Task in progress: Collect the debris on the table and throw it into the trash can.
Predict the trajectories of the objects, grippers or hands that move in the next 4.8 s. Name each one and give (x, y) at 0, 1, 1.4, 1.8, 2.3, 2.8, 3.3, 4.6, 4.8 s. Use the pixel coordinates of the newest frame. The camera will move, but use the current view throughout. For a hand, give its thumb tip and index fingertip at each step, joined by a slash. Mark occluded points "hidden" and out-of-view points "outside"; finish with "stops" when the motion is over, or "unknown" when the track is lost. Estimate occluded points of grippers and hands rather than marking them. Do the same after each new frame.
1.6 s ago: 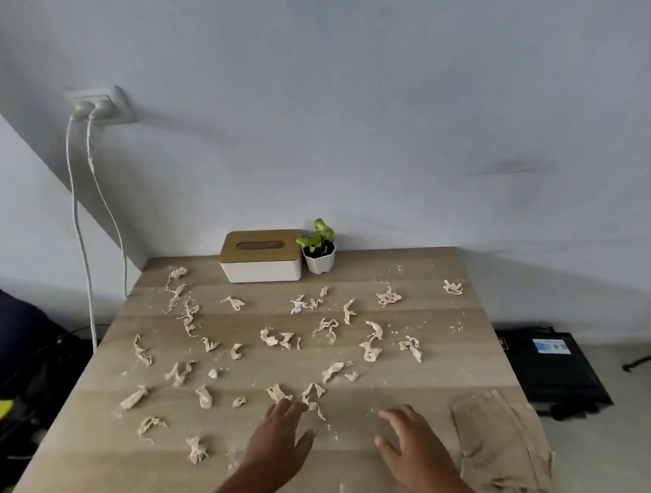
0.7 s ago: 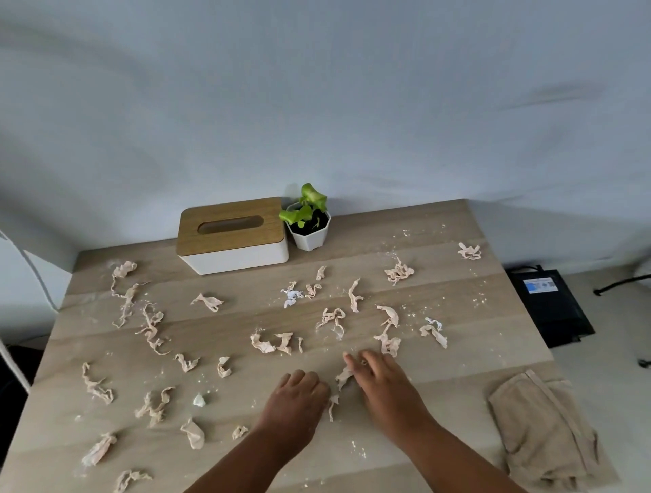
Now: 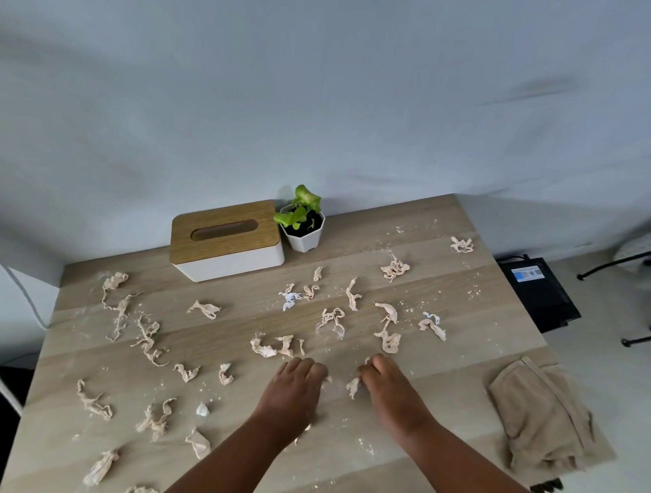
twisted beige paper scrap: (353, 386) (407, 399) (409, 432) (409, 432) (415, 431) hidden hidden hidden hidden
left hand: (316, 392)/(321, 386) (341, 380)/(338, 382) (350, 377)/(345, 379) (353, 373)/(352, 375) (368, 367)/(363, 359) (371, 361)/(365, 362) (362, 366)/(362, 363) (394, 339)/(382, 340) (406, 344)/(381, 329)
right hand: (372, 391)/(358, 379) (420, 390)/(410, 400) (428, 390)/(425, 399) (442, 418)/(424, 411) (405, 436)/(416, 424) (409, 435)/(412, 439) (439, 428)/(422, 400) (448, 324)/(447, 320) (429, 331)/(434, 313)

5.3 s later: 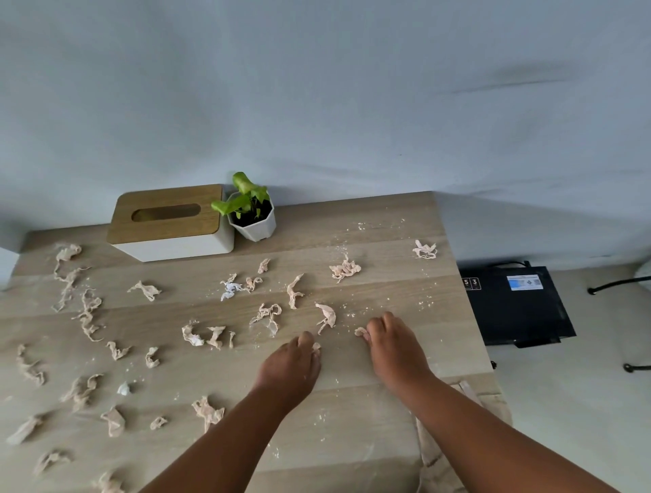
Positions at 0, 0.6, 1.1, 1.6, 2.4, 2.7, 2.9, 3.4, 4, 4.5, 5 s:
beige and white paper scrap: (360, 331) (364, 341) (372, 355) hidden hidden hidden hidden hidden hidden hidden hidden
small crumpled pale paper scrap: (424, 249) (424, 249) (424, 249) (424, 249) (424, 249) (420, 248) (415, 251) (406, 270) hidden hidden hidden
left hand: (317, 351)/(308, 343) (297, 357)/(302, 349) (298, 344)/(302, 338) (309, 325)/(310, 323) (337, 316)/(324, 302) (333, 319)/(324, 312) (331, 318)/(323, 315) (315, 341)/(315, 327) (277, 331)/(277, 329) (244, 332)/(250, 332) (256, 338)/(258, 315)
right hand: (371, 340)/(377, 341) (379, 351)/(369, 343) (381, 353)/(382, 354) (397, 321)/(403, 330) (412, 272)/(428, 265) (414, 260)/(433, 248) (416, 258)/(429, 255) (425, 282)/(414, 273) (365, 304)/(367, 306) (350, 324)/(343, 317) (329, 322)/(338, 321)

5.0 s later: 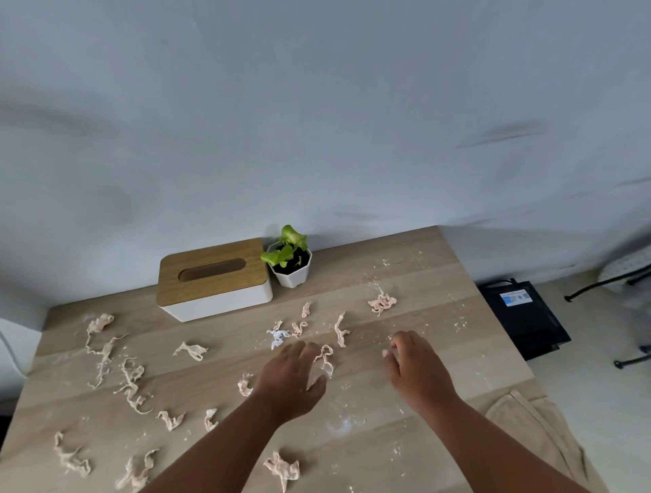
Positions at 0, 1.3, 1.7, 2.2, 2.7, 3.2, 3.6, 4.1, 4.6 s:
looped stringy paper scrap: (324, 358) (320, 348) (311, 345) hidden hidden hidden hidden hidden hidden
left hand: (324, 380)/(318, 357) (307, 361)/(314, 353) (297, 356)/(307, 346) (300, 353)/(292, 363) (274, 372)/(288, 348) (283, 343)/(276, 331) (284, 335)/(279, 324) (269, 335)/(266, 339) (253, 345)/(257, 339)
right hand: (388, 353)/(395, 350) (383, 314)/(388, 310) (387, 313)/(385, 314) (364, 325)/(368, 330) (362, 338)/(353, 330) (333, 334)/(349, 325) (335, 333)/(342, 328) (343, 331)/(346, 331) (331, 323)/(333, 323)

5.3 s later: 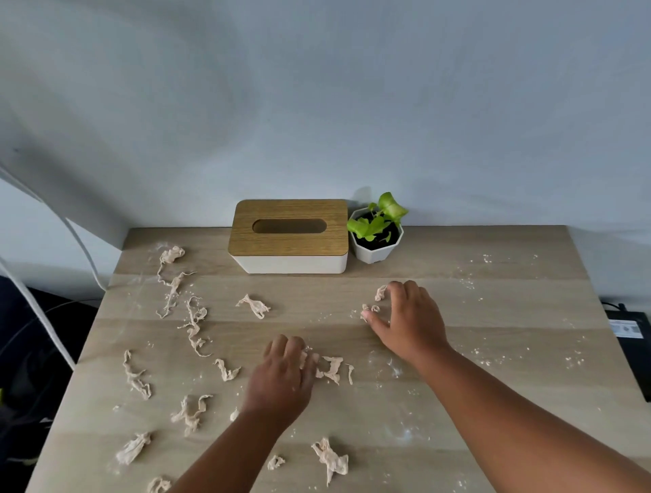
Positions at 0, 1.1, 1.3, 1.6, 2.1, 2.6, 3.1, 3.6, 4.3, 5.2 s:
forked beige paper scrap: (331, 369) (334, 384) (335, 387) (329, 386) hidden hidden hidden hidden hidden hidden
bunch of beige paper scraps: hidden hidden hidden hidden (323, 381) (308, 373) (366, 407) outside outside outside
bunch of beige paper scraps: hidden hidden hidden (379, 307) (387, 337) (431, 403) (494, 475) outside outside outside
left hand: (314, 357)/(305, 353) (332, 389)/(332, 372) (327, 398)/(328, 384) (321, 396)/(323, 382) (301, 388)/(316, 372) (315, 378)/(314, 384) (398, 412)/(378, 426) (483, 489)/outside outside outside
right hand: (366, 311)/(390, 297) (386, 322)/(387, 319) (385, 318)/(387, 316) (394, 316)/(384, 304) (409, 356)/(390, 340) (433, 401)/(437, 418) (496, 471)/outside outside outside outside

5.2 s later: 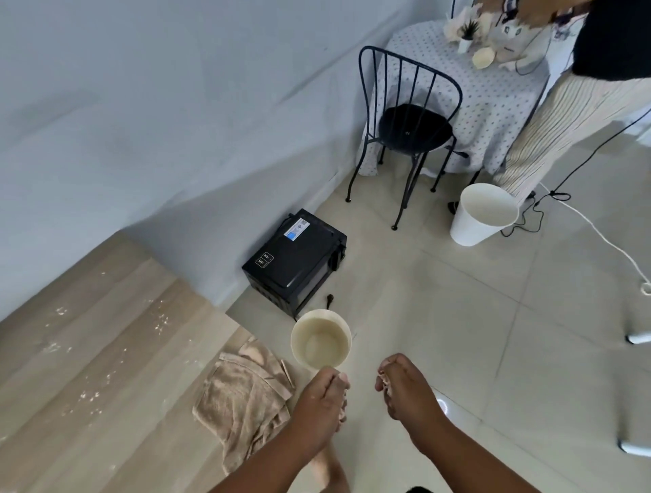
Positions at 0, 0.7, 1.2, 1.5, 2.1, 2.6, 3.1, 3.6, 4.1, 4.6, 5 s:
bunch of beige paper scraps: (343, 405) (338, 346) (338, 346) (335, 352) (325, 355) (319, 339) (319, 339) (319, 339) hidden hidden hidden
bunch of beige paper scraps: (386, 384) (373, 324) (367, 316) (357, 324) (341, 336) (327, 330) (326, 332) (326, 332) hidden hidden hidden
left hand: (343, 377)/(347, 393) (333, 329)/(337, 331) (327, 332)/(331, 330) (326, 339)/(327, 342) (317, 344)/(316, 343) (318, 349)/(315, 347) (320, 342)/(316, 340) (334, 324)/(335, 325) (219, 413)/(224, 415) outside outside
right hand: (385, 373)/(379, 375) (373, 316)/(369, 319) (366, 312)/(363, 317) (353, 320)/(350, 318) (337, 332)/(335, 331) (334, 329)/(334, 327) (343, 319)/(340, 316) (343, 306)/(339, 304) (267, 354)/(261, 356) outside outside

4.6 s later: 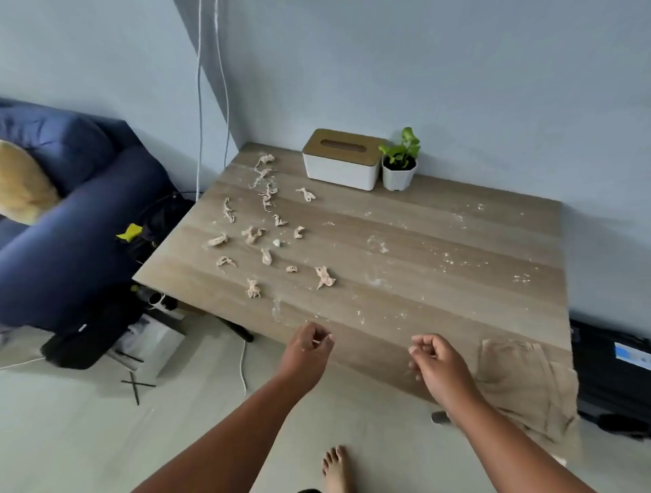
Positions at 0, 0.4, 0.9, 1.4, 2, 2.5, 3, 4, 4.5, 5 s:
large crumpled beige paper scrap: (324, 276) (324, 276) (321, 277) (309, 261) hidden hidden hidden hidden hidden hidden
left hand: (331, 336)/(329, 340) (261, 308)/(259, 304) (258, 290)/(251, 271) (246, 276)/(248, 277) (218, 260)/(226, 254) (233, 260)/(233, 258) (215, 232)/(221, 232) (213, 233)/(217, 231) (229, 228)/(224, 226) (257, 233)/(250, 226)
right hand: (415, 350)/(412, 344) (344, 314)/(345, 302) (316, 286)/(318, 260) (317, 259)/(312, 261) (307, 248)/(299, 247) (285, 269)/(293, 270) (283, 261)/(280, 255) (277, 259)/(277, 254) (292, 249)/(289, 247) (289, 232)/(304, 225)

